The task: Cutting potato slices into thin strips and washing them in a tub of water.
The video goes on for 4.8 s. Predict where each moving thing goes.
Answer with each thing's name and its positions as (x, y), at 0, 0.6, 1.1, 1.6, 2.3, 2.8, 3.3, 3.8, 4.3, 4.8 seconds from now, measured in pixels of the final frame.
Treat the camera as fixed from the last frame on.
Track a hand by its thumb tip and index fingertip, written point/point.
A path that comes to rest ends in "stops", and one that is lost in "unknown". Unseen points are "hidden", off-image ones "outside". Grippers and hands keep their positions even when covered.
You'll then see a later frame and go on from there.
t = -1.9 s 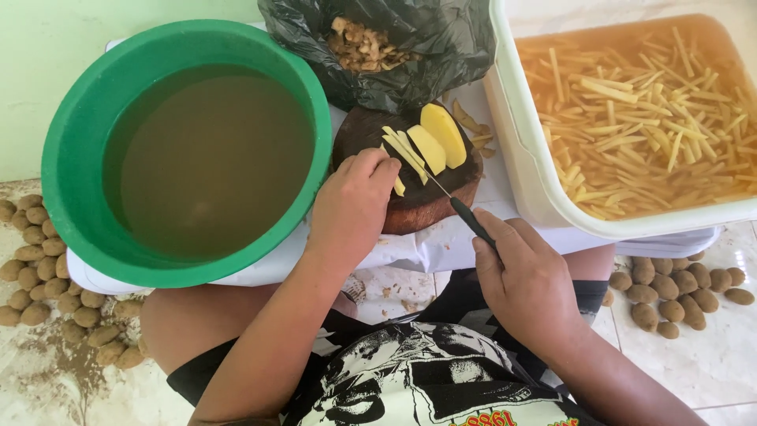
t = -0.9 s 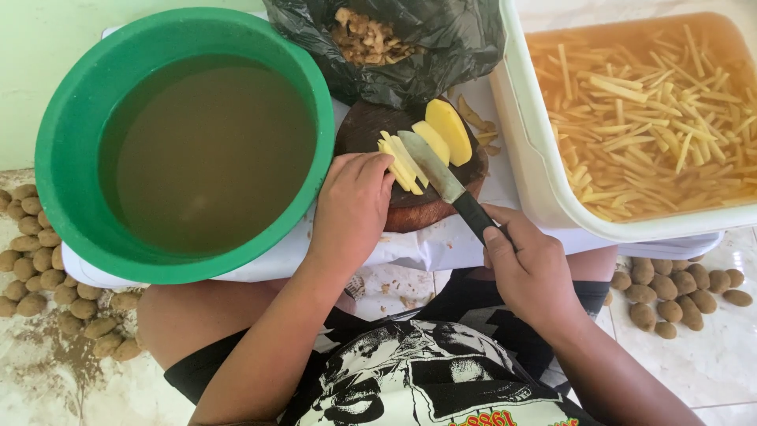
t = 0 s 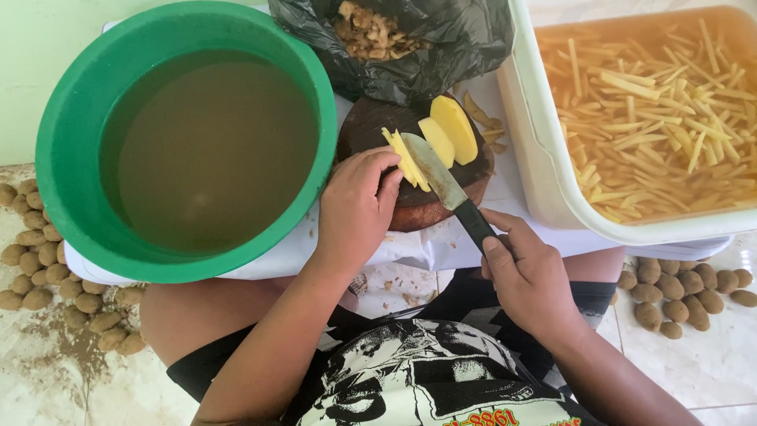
black-handled kitchen knife: (460, 205) (450, 209) (451, 208) (473, 203) (736, 131) (743, 70) (755, 79) outside outside outside
small bunch of freshly cut potato strips: (406, 160) (402, 162) (405, 154) (420, 135) hidden hidden hidden hidden hidden hidden
heap of wet potato strips: (654, 121) (654, 121) (654, 121) (654, 121) (654, 121) (654, 121) (663, 121) (674, 132) (653, 101) (669, 130)
left hand: (401, 170)/(399, 160) (396, 180)/(400, 161) (401, 178)/(406, 163) (392, 167)/(397, 147) (400, 161)/(417, 150) (587, 88)/(591, 95) (583, 84)/(622, 98) (624, 93)/(613, 94) (640, 180)/(687, 175) (628, 121)/(622, 114)
right hand: (500, 239)/(483, 211) (490, 244)/(474, 217) (496, 242)/(473, 219) (525, 249)/(500, 214) outside outside outside outside outside outside

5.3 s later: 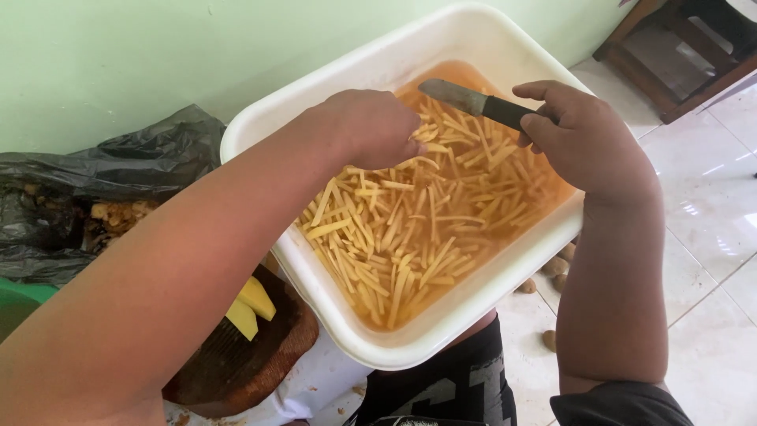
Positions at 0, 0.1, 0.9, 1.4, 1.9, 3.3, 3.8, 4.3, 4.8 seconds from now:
black-handled kitchen knife: (486, 106) (488, 105) (488, 103) (486, 105) (485, 102) (495, 97) (536, 65) (527, 92) (491, 131)
single thick potato strip: hidden hidden hidden hidden hidden hidden (456, 174) (441, 120) hidden
heap of wet potato strips: (414, 207) (413, 208) (434, 205) (425, 208) (424, 213) (428, 220) (427, 211) (417, 208) (417, 208)
left hand: (418, 146)/(393, 148) (426, 142)/(394, 143) (369, 250)/(417, 185) (380, 195)/(436, 163) (368, 207)/(402, 186) (453, 193)/(451, 197) (437, 174)/(441, 166) (428, 116)/(421, 106) (441, 124)/(447, 104)
right hand: (535, 124)/(519, 93) (536, 124)/(521, 91) (539, 124)/(524, 93) (537, 126)/(523, 94) (538, 125)/(523, 93) (546, 124)/(532, 91) (549, 118)/(552, 79) (526, 123)/(542, 92) (486, 154)/(503, 97)

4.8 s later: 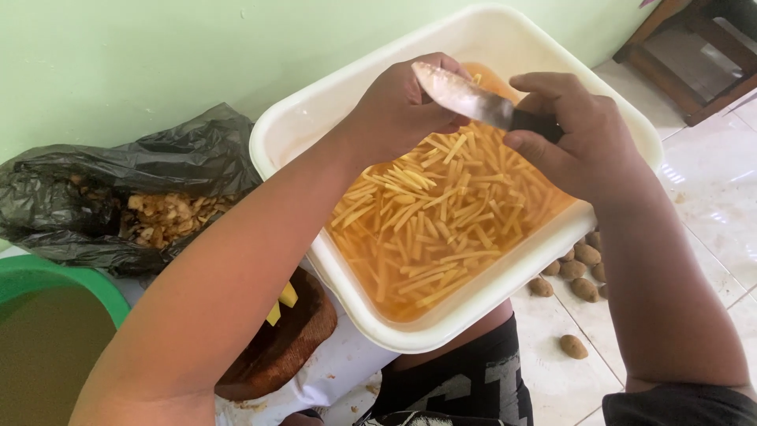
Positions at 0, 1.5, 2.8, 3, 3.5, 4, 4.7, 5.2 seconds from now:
black-handled kitchen knife: (511, 117) (546, 76) (560, 83) (556, 73) (544, 79) stops
heap of wet potato strips: (438, 195) (442, 196) (438, 186) (459, 204) (435, 171) (440, 178) (456, 161) (457, 190)
left hand: (462, 111)/(467, 92) (415, 163)/(421, 166) (420, 117)/(428, 112) (442, 210)/(486, 185) (398, 249)/(432, 235) (389, 161)/(431, 131) (440, 251)/(512, 180) (367, 226)/(404, 177)
right hand: (507, 140)/(523, 83) (551, 88)/(551, 51) (568, 88)/(567, 59) (565, 87)/(559, 67) (553, 93)/(552, 65) stops

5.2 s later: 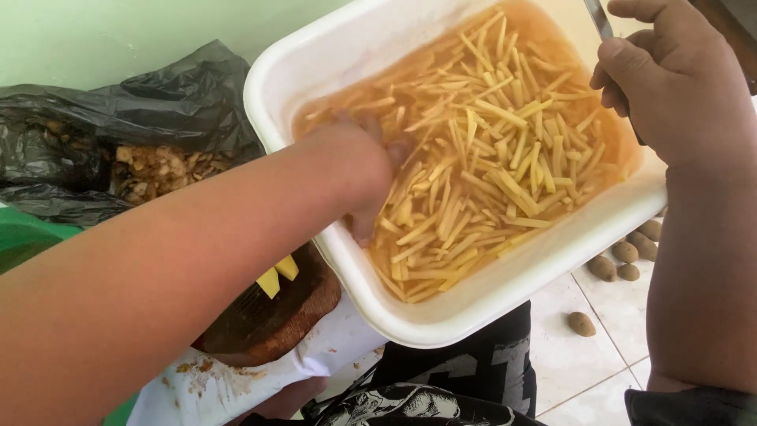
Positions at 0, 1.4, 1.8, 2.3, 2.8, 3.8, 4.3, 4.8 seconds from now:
black-handled kitchen knife: (606, 33) (595, 37) (600, 37) (600, 31) (592, 37) (585, 41) (593, 43) (589, 46)
heap of wet potato strips: (479, 160) (474, 125) (478, 156) (476, 154) (476, 164) (468, 158) stops
left hand: (374, 195)/(419, 141) (443, 263)/(517, 202) (427, 167)/(457, 144) (423, 131)/(456, 88) (427, 163)/(468, 156) (382, 173)/(379, 164) (396, 194)/(408, 169) (389, 132)/(416, 105)
right hand: (620, 47)/(623, 8) (608, 52)/(611, 16) (611, 52)/(617, 16) (612, 51)/(617, 11) (603, 53)/(610, 15) (598, 58)/(608, 15) (605, 59)/(619, 18) (600, 65)/(611, 23)

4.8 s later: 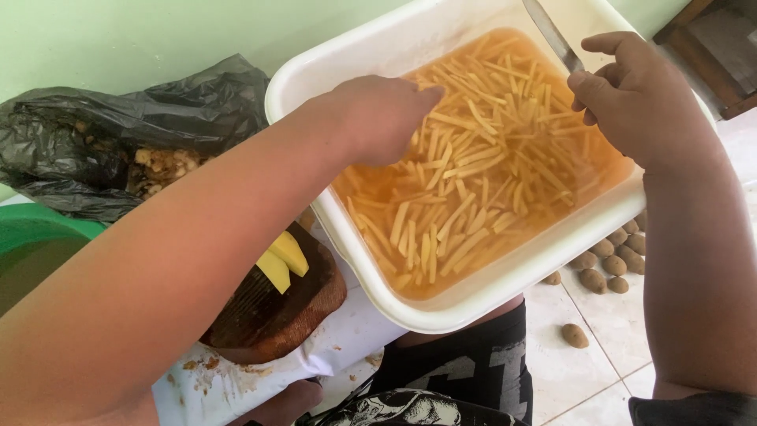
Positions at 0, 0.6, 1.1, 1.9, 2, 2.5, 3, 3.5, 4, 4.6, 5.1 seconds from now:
heap of wet potato strips: (467, 160) (466, 154) (489, 159) (501, 137) (496, 146) (483, 131) (494, 141) (497, 139) (493, 138) (486, 137) (492, 143)
left hand: (392, 136)/(417, 113) (400, 277)/(429, 234) (433, 119)/(438, 115) (449, 136)/(494, 116) (444, 109)/(478, 94) (406, 267)/(434, 216) (468, 129)/(479, 118) (442, 102)/(463, 88) (423, 131)/(448, 97) (384, 195)/(418, 187) (424, 200)/(451, 161)

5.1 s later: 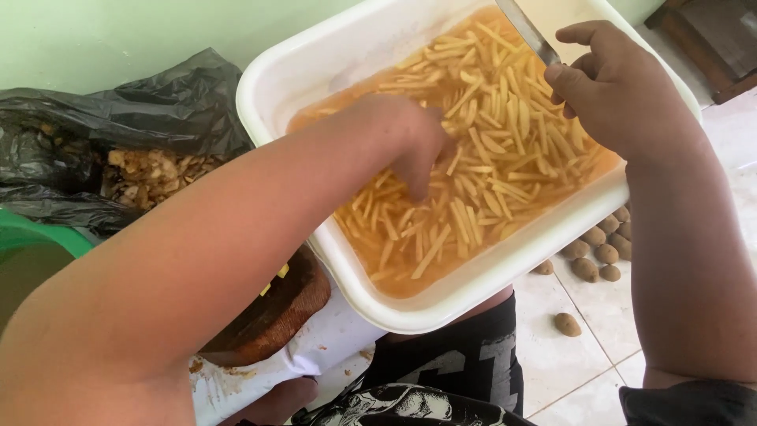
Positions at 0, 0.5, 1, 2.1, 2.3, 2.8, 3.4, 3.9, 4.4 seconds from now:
heap of wet potato strips: (473, 142) (464, 166) (463, 149) (439, 152) (438, 152) (439, 153) (441, 154) (450, 153) (454, 148)
left hand: (406, 201)/(434, 161) (462, 185)/(510, 133) (400, 182)/(417, 180) (329, 146)/(338, 144) (320, 173)/(344, 155) (361, 142)/(386, 135) (343, 227)/(349, 187) (387, 146)/(415, 125) (361, 162)/(383, 159)
right hand: (558, 73)/(564, 38) (548, 88)/(561, 38) (553, 84)/(568, 35) (555, 83)/(572, 33) (552, 83)/(569, 32) (556, 86)/(571, 36) (548, 87)/(564, 35) stops

